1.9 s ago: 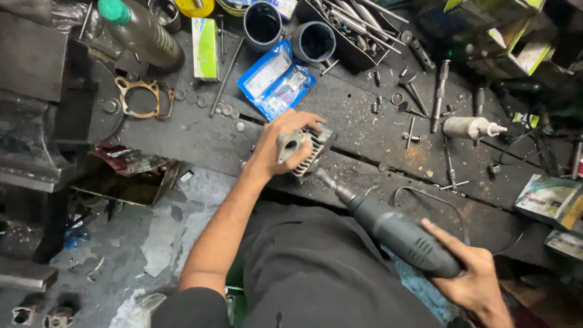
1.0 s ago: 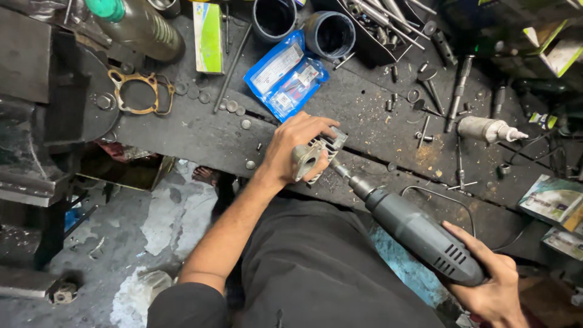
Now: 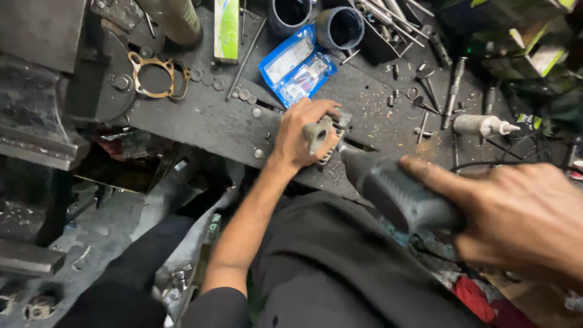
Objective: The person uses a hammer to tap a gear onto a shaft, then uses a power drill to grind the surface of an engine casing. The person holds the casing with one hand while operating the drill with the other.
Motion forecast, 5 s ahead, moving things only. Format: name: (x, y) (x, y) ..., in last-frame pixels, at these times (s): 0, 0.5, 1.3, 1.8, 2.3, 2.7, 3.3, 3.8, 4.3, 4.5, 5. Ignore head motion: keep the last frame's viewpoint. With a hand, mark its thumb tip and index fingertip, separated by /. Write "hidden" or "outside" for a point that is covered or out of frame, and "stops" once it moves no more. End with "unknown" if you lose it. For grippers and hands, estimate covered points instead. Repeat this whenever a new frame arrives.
gray corded power drill: (399, 193) (458, 215) (436, 185) (444, 151) (399, 205) (446, 234) (421, 218) (401, 189) (359, 207) (406, 213) (460, 240)
finned metal engine casing with curved pipe: (328, 134) (323, 137) (333, 133) (332, 134) (325, 141) (319, 155) (325, 154) (321, 153) (305, 163) (313, 159) (317, 140)
left hand: (333, 132)/(335, 112) (327, 131)/(335, 114) (337, 130)/(339, 109) (337, 131)/(338, 116) (330, 136)/(334, 117) (302, 123)/(320, 118) (242, 115)/(263, 100) (242, 101)/(271, 103) (243, 131)/(257, 134) (251, 154)/(256, 142) (300, 183)/(285, 154)
right hand: (456, 233)/(418, 163) (488, 269)/(497, 207) (469, 223)/(453, 164) (488, 183)/(455, 132) (405, 251)/(410, 220) (437, 272)/(436, 247) (431, 260)/(443, 211) (475, 211)/(417, 150) (419, 219)/(397, 183) (469, 257)/(435, 185) (443, 287)/(449, 257)

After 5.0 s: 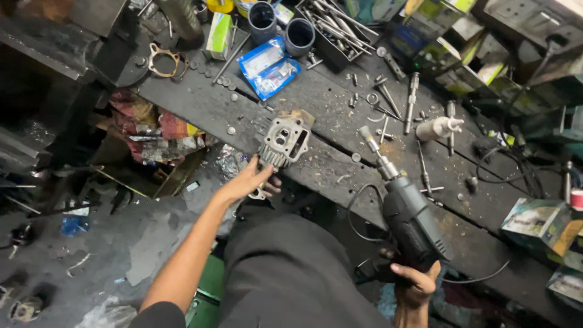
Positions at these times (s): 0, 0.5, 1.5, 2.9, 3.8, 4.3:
gray corded power drill: (410, 221) (361, 223) (311, 205) (323, 207) (321, 215) (333, 206)
finned metal engine casing with curved pipe: (285, 140) (292, 137) (289, 126) (284, 126) stops
left hand: (269, 169)/(263, 156) (272, 165)/(265, 116) (270, 154)/(274, 117) (254, 138)/(263, 113) (255, 141)/(260, 116) (255, 142)/(260, 117)
right hand: (399, 271)/(404, 241) (364, 269)/(373, 244) (324, 249)/(334, 195) (320, 251)/(325, 227) (314, 255)/(327, 232) (332, 246)/(331, 231)

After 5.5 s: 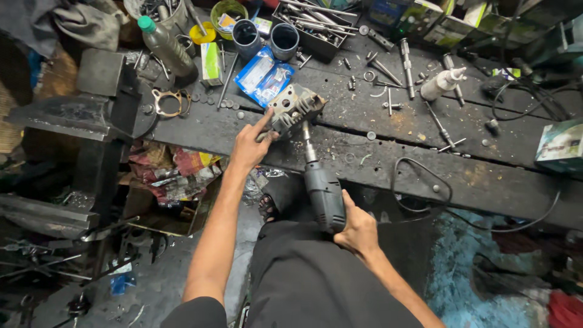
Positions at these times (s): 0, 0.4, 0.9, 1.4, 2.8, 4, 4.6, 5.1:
gray corded power drill: (324, 195) (323, 192) (366, 199) (346, 183) (352, 178) (337, 183) (389, 177) (436, 209)
finned metal engine casing with curved pipe: (294, 108) (296, 106) (296, 104) (294, 106) (296, 105) (294, 102) (295, 99) (303, 94)
left hand: (278, 135)/(271, 111) (281, 131)/(274, 107) (279, 127)/(273, 102) (273, 128)/(270, 103) (276, 126)/(271, 102) (273, 124)/(269, 98) (272, 123)/(264, 98) (273, 104)/(269, 96)
right hand: (340, 230)/(345, 189) (339, 226)/(344, 186) (367, 227)/(388, 200) (345, 221)/(357, 185) (354, 219)/(354, 192) (339, 205)/(351, 175) (372, 213)/(397, 192) (416, 247)/(426, 229)

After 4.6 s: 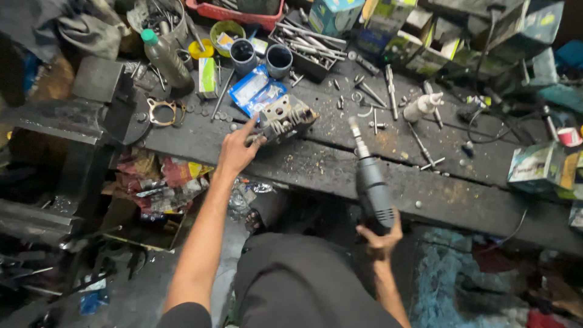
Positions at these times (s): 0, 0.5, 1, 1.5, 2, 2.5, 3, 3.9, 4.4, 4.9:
gray corded power drill: (374, 193) (419, 223) (426, 232) (405, 221) (385, 219) (387, 216) (382, 218) (360, 229) (351, 230) (385, 218)
finned metal engine casing with curved pipe: (286, 119) (294, 114) (311, 153) (314, 164) stops
left hand: (264, 141)/(256, 117) (266, 122)/(263, 115) (346, 131)/(355, 115) (318, 146)/(315, 140) (312, 143)/(314, 139) (313, 140)/(315, 139) (315, 142)/(316, 140) (317, 142)/(318, 139) (315, 140)/(317, 139) (321, 145)/(323, 142)
right hand: (360, 227)/(382, 207) (402, 261)/(410, 242) (421, 269)/(428, 250) (415, 260)/(419, 228) (398, 258)/(390, 233) (406, 254)/(392, 232) (402, 254)/(392, 228) (385, 269)/(376, 211) (373, 273)/(368, 211) (404, 256)/(390, 227)

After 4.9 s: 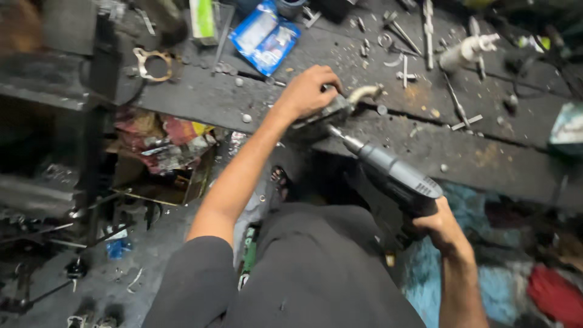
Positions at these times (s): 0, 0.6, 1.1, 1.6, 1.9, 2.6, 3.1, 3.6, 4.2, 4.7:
gray corded power drill: (399, 179) (405, 150) (410, 168) (393, 164) (394, 175) (399, 175) (389, 171) (392, 167) (352, 193) (410, 171)
finned metal engine casing with curved pipe: (321, 115) (321, 112) (321, 113) (324, 113) (322, 114) (321, 111) (315, 109) (318, 110) (316, 109) (291, 89)
left hand: (335, 92)/(337, 89) (331, 88)/(336, 84) (328, 84)/(334, 81) (332, 86)/(337, 82) (330, 87)/(334, 82) (320, 81)/(324, 76) (316, 79)/(321, 73) (317, 78)/(322, 73) (326, 75)/(324, 71) (265, 69)/(274, 65)
right hand: (415, 220)/(403, 188) (440, 175)/(413, 132) (433, 206)/(422, 168) (416, 207)/(410, 181) (412, 213)/(408, 177) (412, 213)/(415, 173) (404, 210)/(401, 178) (411, 207)/(400, 177) (386, 218)/(363, 186) (428, 208)/(424, 177)

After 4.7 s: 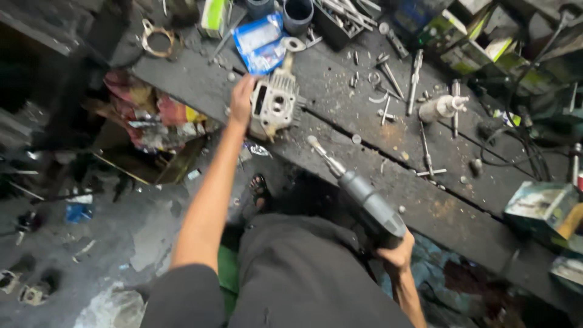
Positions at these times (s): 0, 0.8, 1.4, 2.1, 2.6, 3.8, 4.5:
gray corded power drill: (372, 208) (355, 182) (355, 175) (340, 190) (338, 199) (342, 187) (353, 181)
finned metal engine casing with curved pipe: (274, 103) (279, 115) (278, 116) (276, 114) (291, 131) stops
left hand: (252, 77)/(263, 77) (240, 131)/(243, 110) (225, 129)/(242, 113) (252, 81)/(235, 75) (265, 159)/(260, 158) (247, 165)/(249, 155) (244, 165)/(246, 152)
right hand: (381, 248)/(384, 217) (363, 224)/(362, 201) (365, 220)/(362, 200) (344, 227)/(355, 183) (346, 232)/(354, 191) (351, 228)/(355, 182) (360, 222)/(361, 201)

